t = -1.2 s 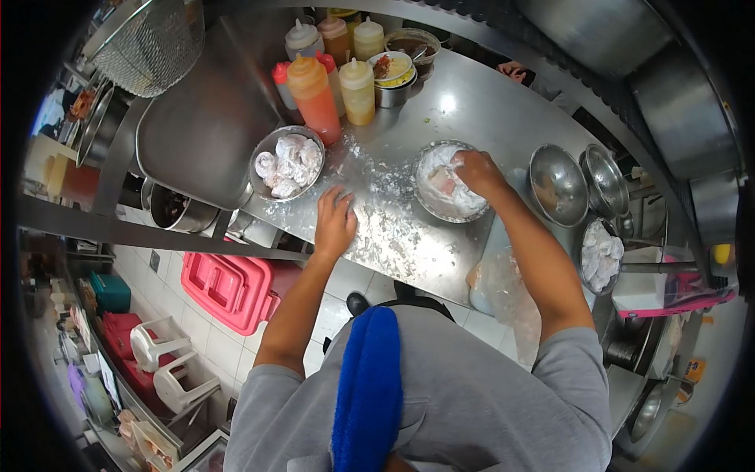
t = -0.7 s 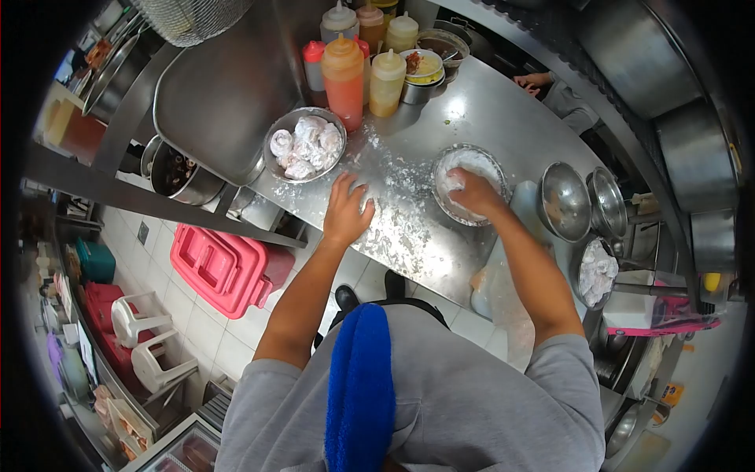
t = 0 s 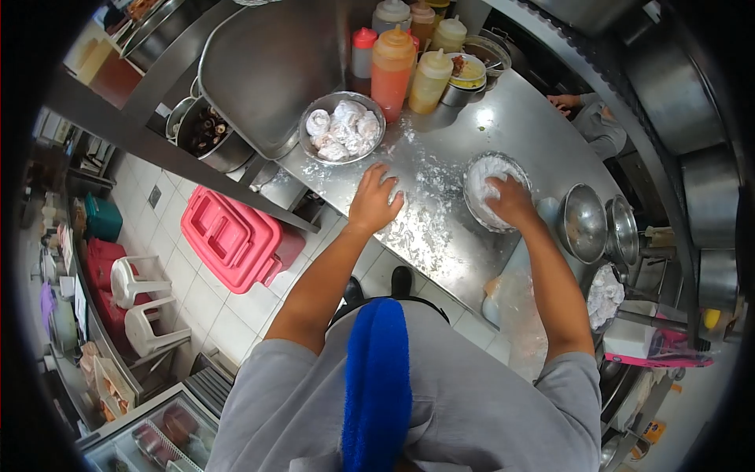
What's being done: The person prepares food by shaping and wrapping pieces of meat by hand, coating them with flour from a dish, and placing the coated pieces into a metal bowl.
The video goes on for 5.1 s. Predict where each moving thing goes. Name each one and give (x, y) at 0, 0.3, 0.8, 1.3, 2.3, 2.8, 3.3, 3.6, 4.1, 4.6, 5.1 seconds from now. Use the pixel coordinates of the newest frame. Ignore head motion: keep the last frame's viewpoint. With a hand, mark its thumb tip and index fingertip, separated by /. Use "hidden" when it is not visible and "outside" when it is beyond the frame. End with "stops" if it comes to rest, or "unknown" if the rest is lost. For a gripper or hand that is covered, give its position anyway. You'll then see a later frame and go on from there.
piece of raw meat with flour coating: (491, 190) (489, 191) (496, 194) (494, 193) (493, 197) (487, 192) (484, 195) (488, 196) (455, 144) (340, 114) hidden
right hand: (490, 202)/(486, 184) (487, 205)/(485, 184) (493, 203)/(491, 183) (491, 200)/(491, 182) (496, 208)/(495, 189) (485, 202)/(485, 180) (480, 208)/(483, 183) (487, 208)/(491, 182) (455, 148)/(452, 130) (390, 116)/(396, 104) (624, 350)/(624, 329)

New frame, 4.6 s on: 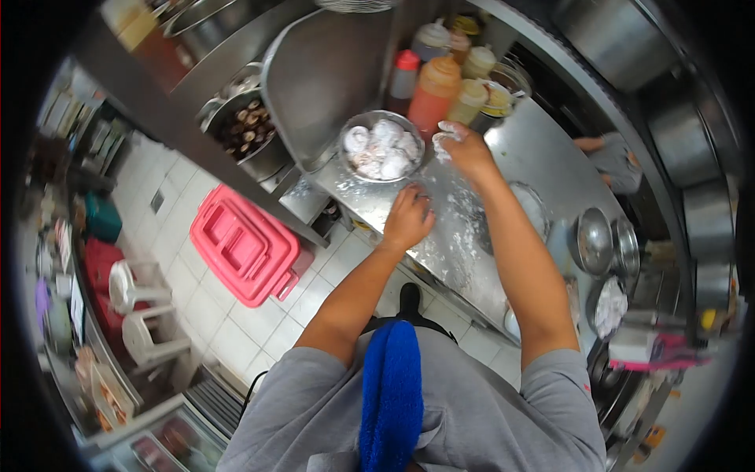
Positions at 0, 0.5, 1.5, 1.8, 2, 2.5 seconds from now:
clear plastic bag: (544, 322) (544, 322) (568, 337) (589, 321) (575, 295) (593, 380)
left hand: (430, 213)/(427, 201) (462, 216)/(465, 203) (577, 325)/(580, 321) (631, 290)/(622, 286) (620, 262)/(618, 253) (616, 370)/(629, 359)
right hand: (438, 140)/(439, 129) (634, 350)/(633, 332) (571, 422)/(572, 413) (561, 437)/(562, 430) (549, 458)/(551, 451) outside

